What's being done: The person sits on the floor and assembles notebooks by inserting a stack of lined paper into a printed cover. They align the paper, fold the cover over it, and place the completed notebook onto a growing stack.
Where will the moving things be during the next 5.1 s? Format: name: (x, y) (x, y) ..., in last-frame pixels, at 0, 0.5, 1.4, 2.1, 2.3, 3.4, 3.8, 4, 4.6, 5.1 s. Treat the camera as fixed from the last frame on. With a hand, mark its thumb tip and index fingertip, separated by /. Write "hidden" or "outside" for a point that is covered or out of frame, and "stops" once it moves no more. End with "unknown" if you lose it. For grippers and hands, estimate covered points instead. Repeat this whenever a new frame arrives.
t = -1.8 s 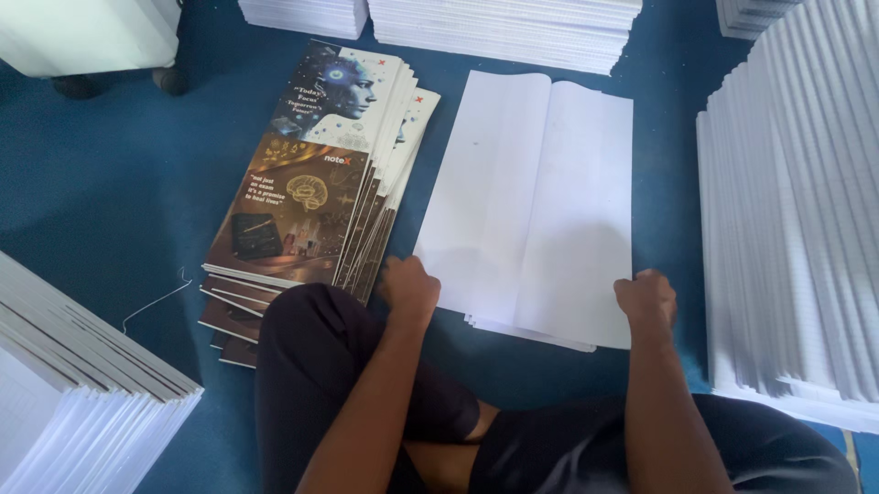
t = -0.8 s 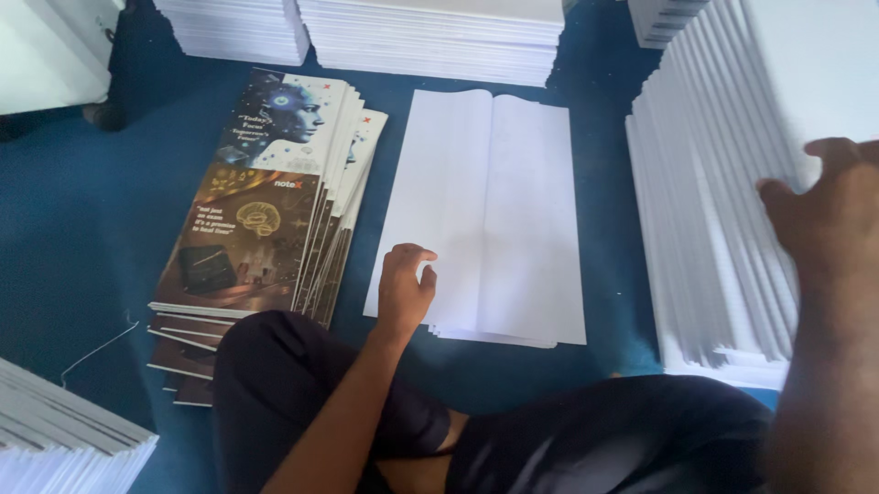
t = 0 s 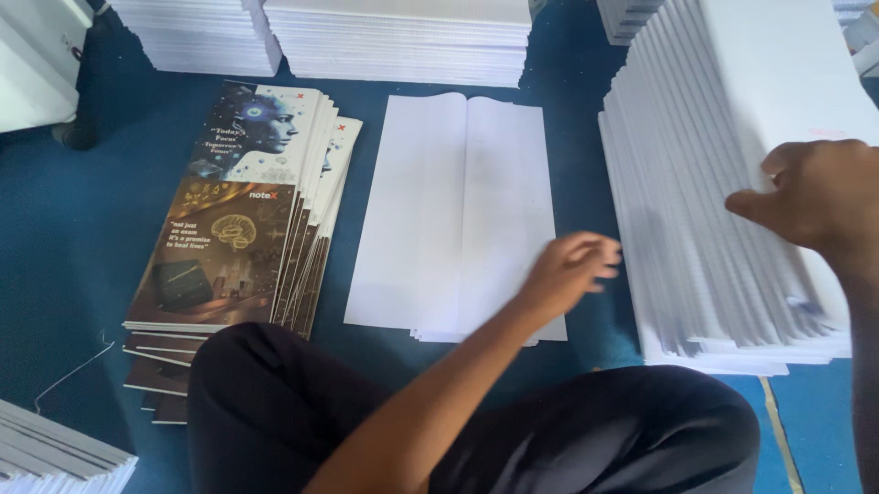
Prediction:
white folded index sheet: (461, 213) (461, 213) (461, 213) (461, 213) (461, 213) (421, 207) (444, 203) (453, 204) (494, 216) (499, 222)
bundle of lined paper: (790, 121) (791, 139) (768, 156) (634, 156) (591, 160) (507, 196) (508, 204) (513, 208) (550, 184) hidden
left hand: (606, 246)/(612, 249) (770, 251)/(757, 264) (658, 248)/(660, 253) (514, 258)/(512, 259) (431, 247)/(420, 241) (367, 259)/(375, 238) (382, 231)/(411, 235) (388, 234)/(419, 234) (478, 295)/(477, 293) (446, 253)/(434, 237)
right hand: (736, 210)/(784, 177) (754, 175)/(774, 183) (777, 174)/(794, 188) (668, 166)/(685, 142) (620, 173)/(629, 151) (536, 212)/(540, 197) (533, 221)/(539, 206) (535, 226)/(541, 214) (539, 239)/(540, 229) (537, 236)/(538, 221)

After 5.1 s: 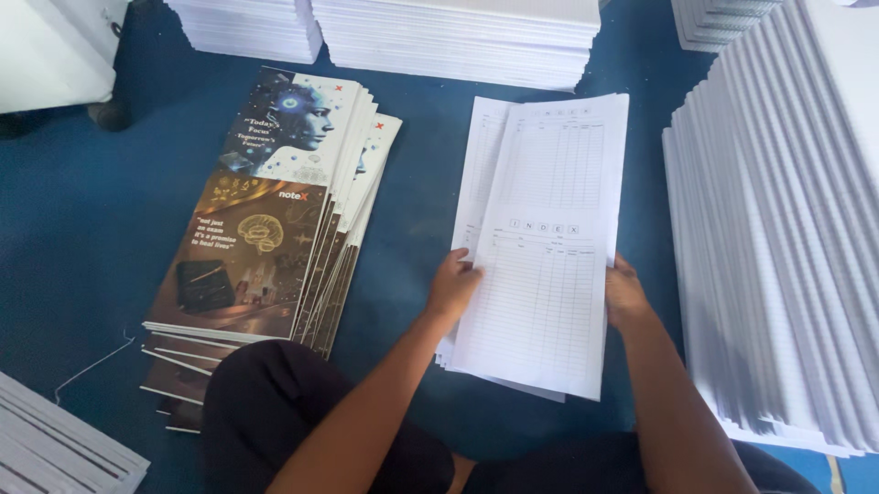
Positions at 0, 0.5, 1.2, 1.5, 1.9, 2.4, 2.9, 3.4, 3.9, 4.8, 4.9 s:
white folded index sheet: (543, 240) (531, 222) (534, 218) (532, 218) (533, 216) (531, 218) (534, 213) (541, 209) (527, 233) (526, 256) (525, 256)
left hand: (483, 268)/(471, 249) (465, 203)/(479, 208) (465, 205)/(480, 211) (465, 205)/(480, 212) (471, 204)/(484, 211) (490, 214)/(490, 219) (500, 214)/(500, 211) (503, 223)/(507, 209) (499, 234)/(498, 223) (484, 288)/(484, 284) (483, 290)/(483, 287)
right hand: (584, 260)/(585, 243) (576, 245)/(574, 233) (573, 235)/(568, 231) (568, 241)/(566, 230) (570, 238)/(567, 227) (564, 242)/(563, 232) (572, 233)/(565, 224) (633, 219)/(595, 226) (551, 255)/(556, 248) (550, 264)/(553, 257) (548, 266)/(551, 262)

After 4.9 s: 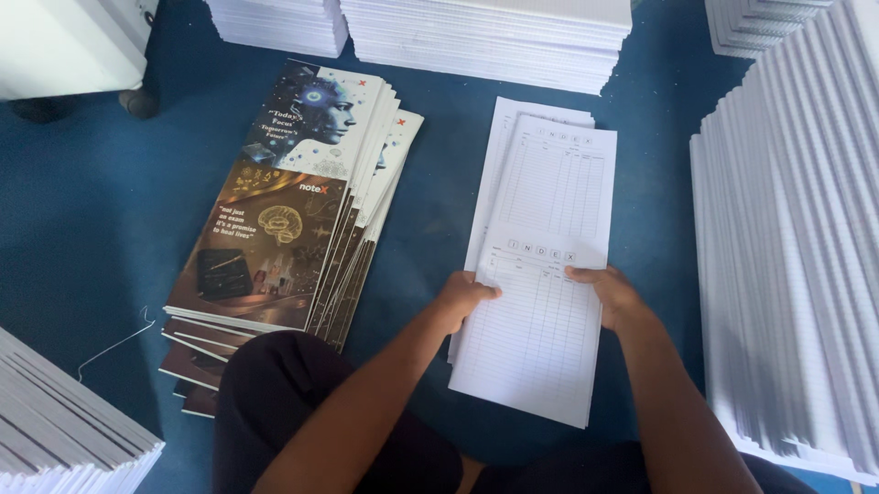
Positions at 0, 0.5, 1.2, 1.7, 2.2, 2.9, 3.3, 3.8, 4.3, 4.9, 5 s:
white folded index sheet: (543, 258) (544, 260) (539, 260) (540, 260) (538, 260) (538, 259) (546, 253) (593, 246) (607, 239) (601, 236) (594, 237)
printed noteX notebook cover: (287, 178) (287, 178) (287, 178) (286, 176) (315, 181) (318, 157) (395, 179) (477, 209) (471, 215) (483, 214) (492, 213)
left hand: (499, 291)/(499, 287) (501, 290)/(497, 285) (458, 256)/(448, 274) (352, 235)/(296, 209) (373, 236)/(351, 229) (358, 171)/(349, 178) (422, 202)/(413, 211) (507, 259)/(503, 260) (503, 264)/(501, 267) (517, 262)/(515, 266) (525, 264)/(521, 268)
right hand: (567, 270)/(569, 265) (560, 284)/(565, 271) (563, 273)/(566, 263) (562, 274)/(568, 264) (560, 274)/(564, 263) (561, 273)/(565, 262) (571, 265)/(578, 255) (623, 259)/(638, 242) (639, 251)/(653, 238) (620, 251)/(633, 234) (610, 252)/(621, 237)

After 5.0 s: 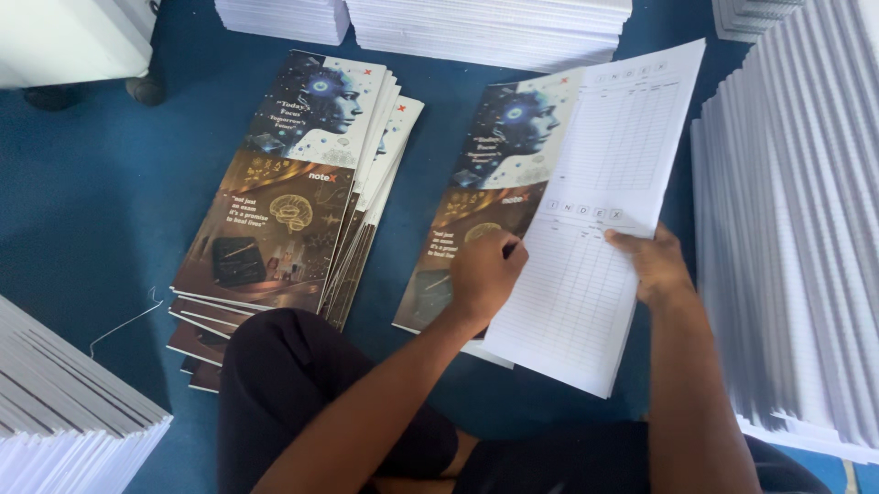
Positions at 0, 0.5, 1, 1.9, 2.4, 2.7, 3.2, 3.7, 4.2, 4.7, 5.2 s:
white folded index sheet: (593, 221) (600, 227) (616, 219) hidden hidden hidden hidden hidden hidden hidden hidden
printed noteX notebook cover: (492, 193) (523, 210) (533, 211) (543, 211) (544, 210) (545, 209) (544, 207) (533, 226) (532, 230) (534, 220) (533, 214)
left hand: (524, 247)/(520, 250) (563, 275)/(557, 273) (498, 252)/(478, 219) (473, 208)/(486, 201) (473, 207)/(487, 201) (474, 206)/(486, 198) (474, 207)/(487, 200) (475, 228)/(486, 222) (488, 238)/(487, 225) (485, 228)/(486, 211) (484, 221)/(488, 206)
right hand: (609, 235)/(620, 221) (581, 245)/(590, 231) (593, 245)/(594, 232) (586, 249)/(585, 231) (585, 249)/(586, 228) (587, 248)/(588, 228) (589, 242)/(586, 228) (576, 255)/(571, 244) (572, 262)/(571, 252) (575, 258)/(575, 238) (574, 253)/(575, 236)

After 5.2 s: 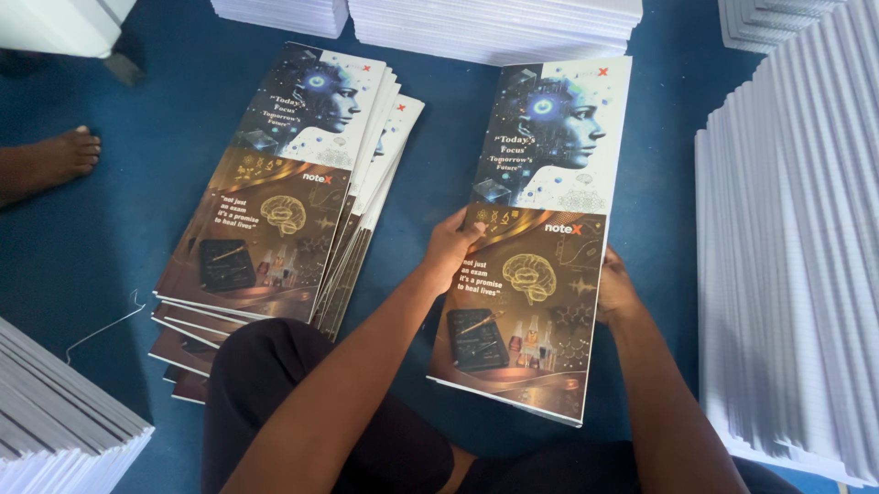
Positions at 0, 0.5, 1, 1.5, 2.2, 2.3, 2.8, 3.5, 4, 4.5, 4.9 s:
printed noteX notebook cover: (534, 218) (543, 214) (547, 212) (531, 229) (532, 226) (533, 227) (532, 231) (529, 233) (525, 203) (443, 166) (304, 149)
left hand: (484, 224)/(488, 207) (492, 220)/(492, 202) (502, 224)/(500, 216) (494, 238)/(494, 233) (493, 233)/(495, 227) (495, 233)/(495, 227) (492, 246)/(497, 245) (496, 254)/(495, 241) (485, 230)/(484, 213) (398, 198)/(399, 175) (258, 198)/(260, 172)
right hand: (574, 258)/(575, 241) (585, 255)/(588, 241) (592, 251)/(591, 238) (574, 254)/(570, 244) (588, 221)/(578, 240) (568, 243)/(568, 253) (567, 253)/(570, 250) (554, 270)/(565, 251) (555, 250)/(560, 226) (495, 237)/(493, 198) (387, 224)/(382, 173)

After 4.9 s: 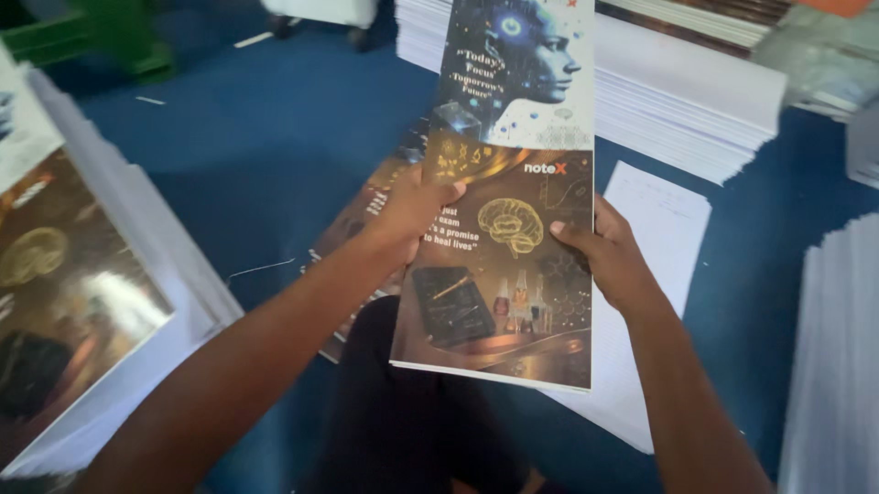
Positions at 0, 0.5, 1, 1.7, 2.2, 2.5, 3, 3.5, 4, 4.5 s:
printed noteX notebook cover: (508, 158) (331, 107) (90, 113) (15, 153) (53, 182) (50, 191) (48, 196) (44, 202) (44, 202) (21, 180)
left hand: (462, 184)/(465, 167) (287, 136)/(291, 111) (38, 143)/(56, 130) outside (28, 221)/(31, 213) (39, 234)/(6, 240) (26, 243)/(14, 242) (21, 255)/(33, 255) (17, 252)/outside (5, 173)/outside
right hand: (556, 226)/(556, 190) (412, 188)/(409, 132) (199, 170)/(198, 121) (126, 200)/(123, 159) (163, 226)/(166, 197) (148, 232)/(154, 195) (150, 238)/(150, 200) (147, 243)/(164, 223) (147, 242)/(166, 197) (177, 179)/(212, 138)

